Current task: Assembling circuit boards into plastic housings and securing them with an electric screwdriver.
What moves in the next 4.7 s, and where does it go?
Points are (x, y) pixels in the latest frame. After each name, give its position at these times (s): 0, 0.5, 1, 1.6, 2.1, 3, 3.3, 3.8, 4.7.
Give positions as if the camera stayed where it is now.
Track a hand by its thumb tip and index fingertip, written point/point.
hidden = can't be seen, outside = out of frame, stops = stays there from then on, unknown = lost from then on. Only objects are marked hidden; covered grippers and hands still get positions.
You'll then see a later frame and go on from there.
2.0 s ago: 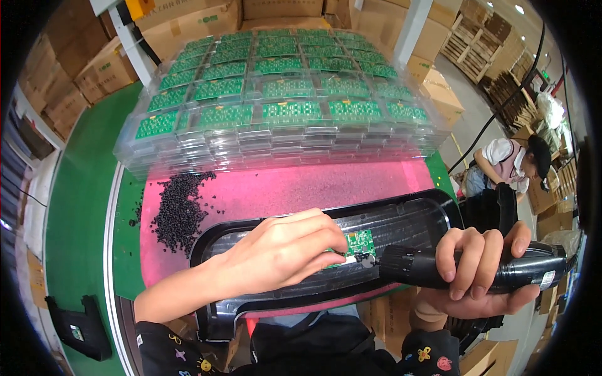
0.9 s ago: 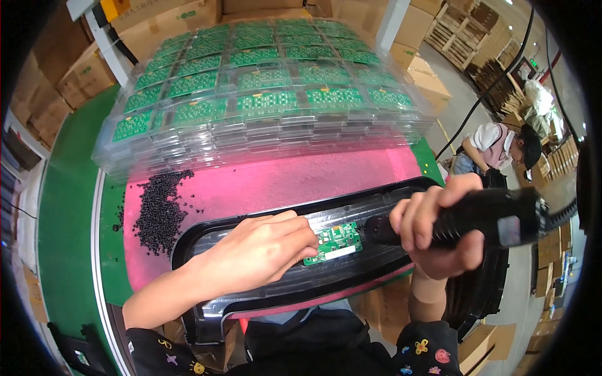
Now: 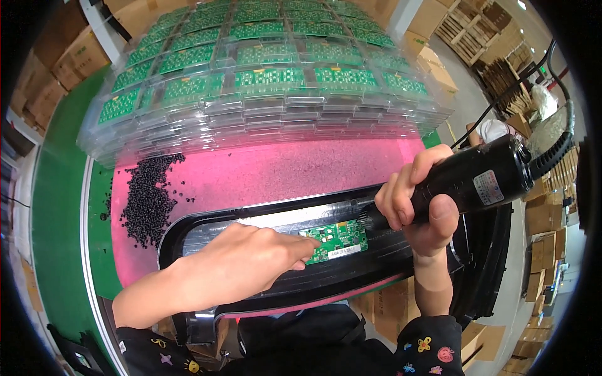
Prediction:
black electric screwdriver: (450, 186) (464, 273) (449, 227) (414, 191) (416, 216) (481, 265) (466, 227) (462, 223) (449, 263)
left hand: (300, 267)/(307, 251) (317, 268)/(316, 253) (310, 242)/(305, 230) (299, 206)/(288, 199) (302, 223)/(297, 213) (305, 240)/(307, 233) (302, 233)/(299, 227) (298, 230)/(296, 223) (310, 272)/(321, 235)
right hand: (444, 201)/(417, 172) (536, 307)/(514, 248) (503, 270)/(445, 201) (338, 241)/(339, 175) (408, 259)/(377, 183) (511, 312)/(483, 232) (479, 249)/(443, 205) (461, 245)/(427, 201) (502, 318)/(465, 246)

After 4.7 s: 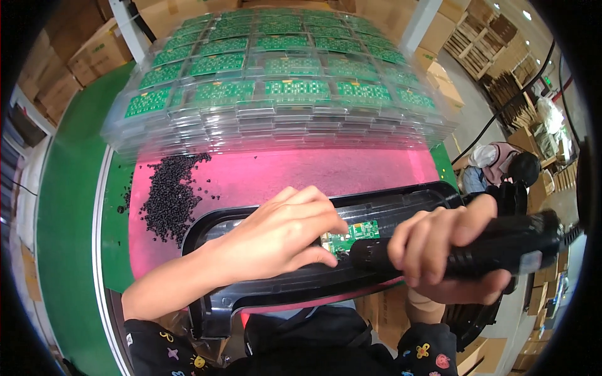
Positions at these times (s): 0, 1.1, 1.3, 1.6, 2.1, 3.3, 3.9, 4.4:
black electric screwdriver: (456, 249) (416, 256) (416, 254) (417, 212) (405, 151) stops
black plastic housing: (325, 247) (325, 247) (325, 247) (325, 247) (325, 247) (325, 247) (311, 234) (51, 178)
green circuit board: (353, 236) (353, 236) (353, 236) (353, 236) (353, 236) (353, 236) (318, 234) (38, 160)
black plastic housing: hidden hidden hidden hidden hidden hidden (521, 262) (505, 240)
left hand: (328, 266)/(340, 232) (320, 214)/(316, 191) (320, 215)/(317, 192) (323, 213)/(319, 191) (315, 210)/(313, 187) (312, 210)/(312, 191) (210, 225)/(206, 214) (75, 270)/(64, 243)
right hand: (506, 288)/(468, 229) (382, 309)/(367, 249) (368, 316)/(357, 252) (425, 228)/(388, 194) (443, 287)/(469, 250) outside (508, 232)/(521, 223) (494, 260)/(501, 247)

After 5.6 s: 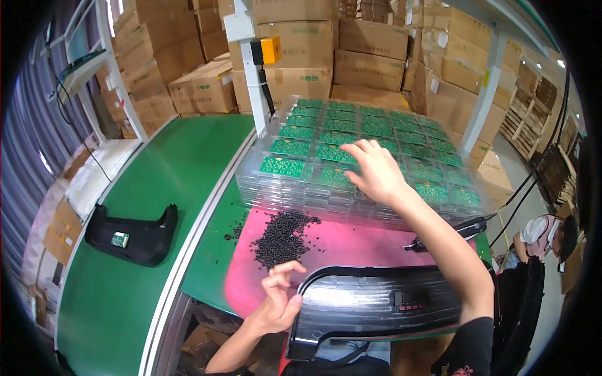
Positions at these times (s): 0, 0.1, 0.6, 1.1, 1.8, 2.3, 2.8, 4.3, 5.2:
black electric screwdriver: (456, 232) (456, 232) (456, 232) (456, 232) (456, 232) (456, 232) (447, 232) (486, 271) (477, 249)
green circuit board: (334, 153) (335, 152) (360, 204) (421, 280) (402, 297) stops
left hand: (302, 297)/(289, 283) (306, 297)/(303, 279) (317, 292)/(308, 258) (389, 299)/(401, 267) (379, 312)/(385, 286) (382, 296)/(385, 274) (313, 255)/(318, 243) (397, 296)/(400, 282) (363, 298)/(387, 293)
right hand: (351, 174)/(346, 148) (340, 163)/(336, 138) (359, 222)/(367, 161) (435, 296)/(444, 261) unknown

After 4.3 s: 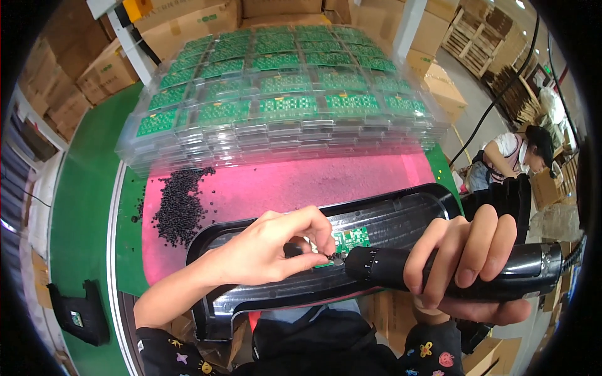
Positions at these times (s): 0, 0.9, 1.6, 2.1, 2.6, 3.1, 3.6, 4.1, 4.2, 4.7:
black electric screwdriver: (456, 270) (438, 197) (429, 184) (316, 201) (295, 233) (258, 215) (278, 233) (341, 175) (367, 172) (434, 186)
left hand: (323, 258)/(322, 240) (289, 258)/(321, 247) (298, 254)/(323, 239) (350, 246)/(370, 207) (331, 256)/(337, 226) (329, 239)/(316, 232) (317, 249)/(320, 227) (357, 232)/(365, 206) (363, 228)/(366, 206) (300, 250)/(319, 228)
right hand: (524, 315)/(491, 263) (463, 212)/(414, 187) (405, 198)/(402, 158) (313, 320)/(327, 296) (310, 287)/(307, 276) (300, 269)/(295, 257) (301, 267)/(296, 251) (396, 324)/(422, 265) (381, 273)/(423, 172) (394, 198)/(390, 170)

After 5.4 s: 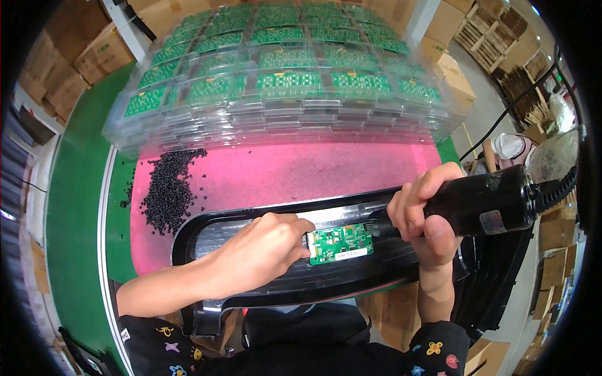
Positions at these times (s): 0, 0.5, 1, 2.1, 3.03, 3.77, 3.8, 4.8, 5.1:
black electric screwdriver: (461, 204) (459, 206) (459, 204) (455, 200) (449, 271) (463, 232) (464, 230) (450, 289) (436, 282)
left hand: (307, 255)/(311, 230) (306, 251)/(310, 231) (306, 244)/(308, 230) (284, 257)/(320, 246) (325, 259)/(329, 243) (312, 242)/(304, 233) (310, 245)/(304, 235) (320, 264)/(321, 250) (316, 259)/(318, 244)
right hand: (421, 223)/(429, 181) (412, 224)/(426, 179) (417, 226)/(428, 180) (399, 224)/(412, 183) (502, 300)/(490, 250) (466, 235)/(460, 205) (467, 234)/(458, 204) (489, 340)/(490, 282) (468, 344)/(472, 274)

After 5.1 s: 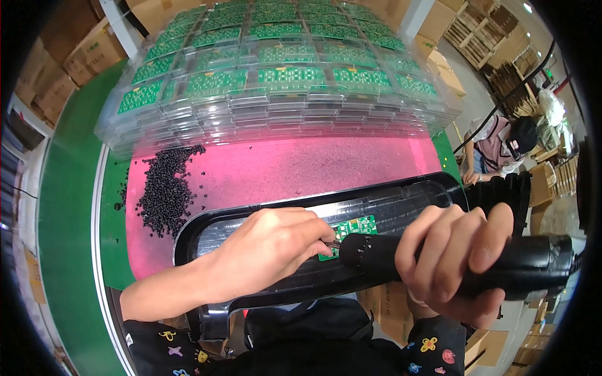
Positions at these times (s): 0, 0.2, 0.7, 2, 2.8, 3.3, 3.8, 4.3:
black electric screwdriver: (456, 261) (447, 224) (445, 203) (464, 254) (449, 253) (453, 231) (446, 187) (418, 176)
left hand: (325, 253)/(327, 238) (311, 242)/(316, 229) (299, 234)/(294, 225) (330, 255)/(326, 242) (250, 151)/(238, 138) (298, 179)/(291, 164) (292, 205)/(290, 190) (277, 209)/(275, 192)
right hand: (491, 313)/(486, 251) (437, 257)/(421, 204) (367, 234)/(378, 190) (520, 281)/(503, 241) (366, 309)/(377, 258) (429, 271)/(413, 225) (397, 204)/(389, 169) (358, 219)/(350, 181)

